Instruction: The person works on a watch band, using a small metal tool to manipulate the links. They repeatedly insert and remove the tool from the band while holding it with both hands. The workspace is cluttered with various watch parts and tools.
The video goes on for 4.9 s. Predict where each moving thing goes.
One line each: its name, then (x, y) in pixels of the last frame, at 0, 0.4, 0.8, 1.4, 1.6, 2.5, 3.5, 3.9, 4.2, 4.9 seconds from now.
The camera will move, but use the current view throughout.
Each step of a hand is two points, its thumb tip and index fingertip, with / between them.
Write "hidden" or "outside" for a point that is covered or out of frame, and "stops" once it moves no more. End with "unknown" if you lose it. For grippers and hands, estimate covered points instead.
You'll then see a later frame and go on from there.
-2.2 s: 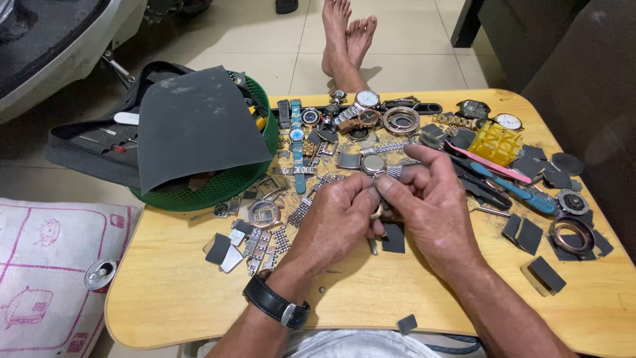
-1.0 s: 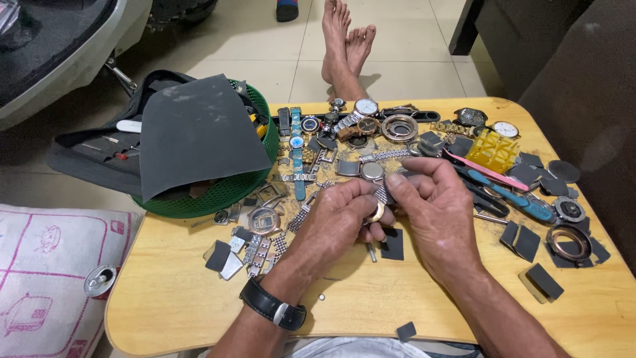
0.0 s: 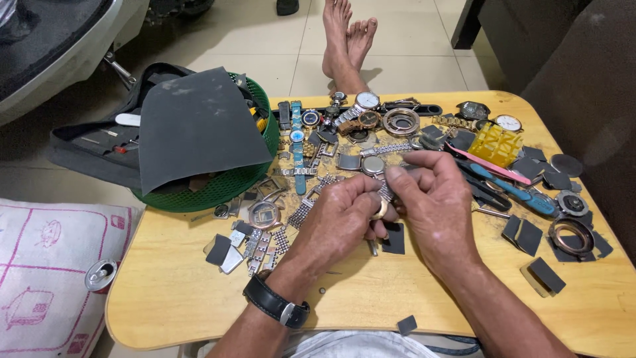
right hand: (393, 170)/(408, 156) (383, 182)/(402, 157) (396, 168)/(412, 156) (390, 171)/(408, 153) (394, 169)/(410, 155) (384, 172)/(404, 152) (390, 171)/(411, 152) (395, 170)/(411, 151) (399, 164)/(414, 151) (386, 173)/(406, 150)

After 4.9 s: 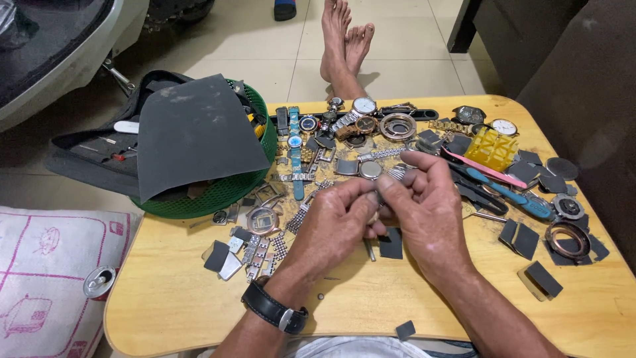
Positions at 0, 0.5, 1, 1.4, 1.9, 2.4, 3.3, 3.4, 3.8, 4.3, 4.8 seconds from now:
small dark sandpaper piece: hidden hidden hidden hidden hidden (405, 175) (397, 189) (398, 187) hidden hidden hidden
left hand: (369, 198)/(387, 195) (376, 201)/(388, 195) (381, 210)/(388, 197) (380, 203)/(387, 194) (382, 203)/(390, 197) (387, 206)/(393, 203) (391, 212)/(397, 212) (392, 212)/(398, 212) (388, 208)/(394, 214) (382, 211)/(392, 215) (381, 214)/(391, 219)
right hand: (386, 179)/(405, 156) (379, 183)/(399, 160) (382, 182)/(402, 163) (393, 175)/(409, 159) (398, 172)/(417, 160) (393, 174)/(414, 157) (401, 170)/(412, 164) (399, 171)/(413, 161) (397, 174)/(412, 159) (389, 179)/(411, 158) (382, 182)/(406, 161)

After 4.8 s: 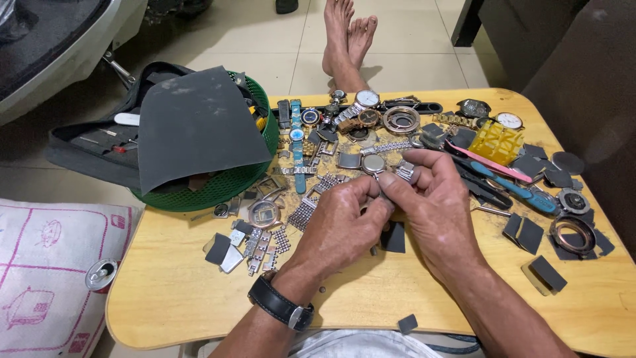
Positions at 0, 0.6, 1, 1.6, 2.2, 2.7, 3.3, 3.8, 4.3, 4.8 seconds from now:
left hand: (381, 208)/(391, 214) (385, 205)/(392, 211) (370, 191)/(384, 201) (375, 195)/(391, 197) (376, 198)/(392, 199) (377, 198)/(390, 196) (376, 197)/(392, 197) (377, 203)/(391, 190) (377, 198)/(373, 158) (379, 201)/(374, 158)
right hand: (381, 176)/(406, 154) (397, 163)/(415, 149) (377, 181)/(396, 152) (383, 171)/(393, 154) (388, 169)/(411, 151) (397, 165)/(414, 148) (394, 162)/(416, 147) (381, 174)/(408, 149) (391, 165)/(408, 152) (391, 166)/(410, 154)

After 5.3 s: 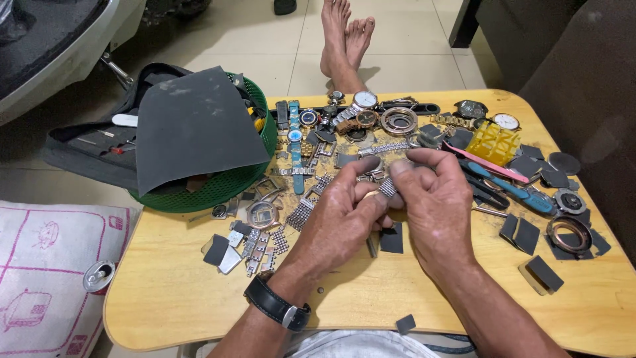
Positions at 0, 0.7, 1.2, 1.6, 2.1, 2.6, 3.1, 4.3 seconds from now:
left hand: (375, 201)/(374, 162) (384, 199)/(389, 199) (383, 205)/(393, 202) (378, 198)/(392, 201) (376, 196)/(391, 202) (376, 186)/(390, 186) (376, 190)/(391, 194) (375, 196)/(392, 199)
right hand: (400, 163)/(414, 153) (394, 164)/(418, 149) (403, 161)/(419, 152) (382, 173)/(406, 151) (389, 170)/(410, 148) (376, 176)/(400, 152) (386, 173)/(406, 153) (387, 171)/(407, 153)

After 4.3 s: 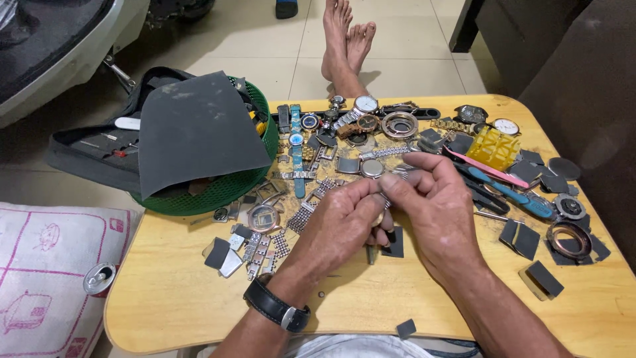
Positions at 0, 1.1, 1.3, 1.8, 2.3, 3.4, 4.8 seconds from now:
right hand: (388, 176)/(408, 158) (400, 168)/(418, 157) (391, 174)/(413, 154) (382, 184)/(407, 154) (398, 172)/(412, 160) (388, 174)/(407, 155) (395, 174)/(411, 162)

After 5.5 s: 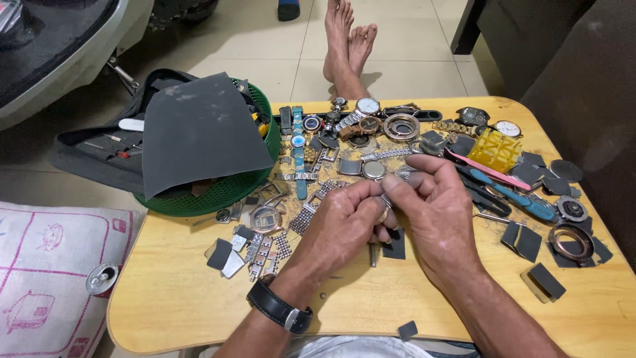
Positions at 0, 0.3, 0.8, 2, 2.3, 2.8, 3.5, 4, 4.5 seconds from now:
gold-cased watch with silver link band: (386, 202) (386, 199) (394, 200) (380, 201) (387, 201) (396, 198) (392, 197) (394, 197) (398, 199)
left hand: (378, 203)/(395, 204) (389, 209)/(398, 208) (388, 209)/(397, 201) (374, 195)/(389, 198) (380, 202)/(396, 204) (386, 210)/(400, 213) (382, 205)/(394, 215) (387, 204)/(397, 210) (387, 209)/(402, 210)
right hand: (390, 177)/(411, 158) (394, 173)/(412, 158) (407, 164)/(419, 156) (383, 182)/(410, 156) (397, 171)/(417, 154) (406, 167)/(420, 157) (400, 166)/(407, 159) (399, 167)/(416, 155) (408, 165)/(420, 158)

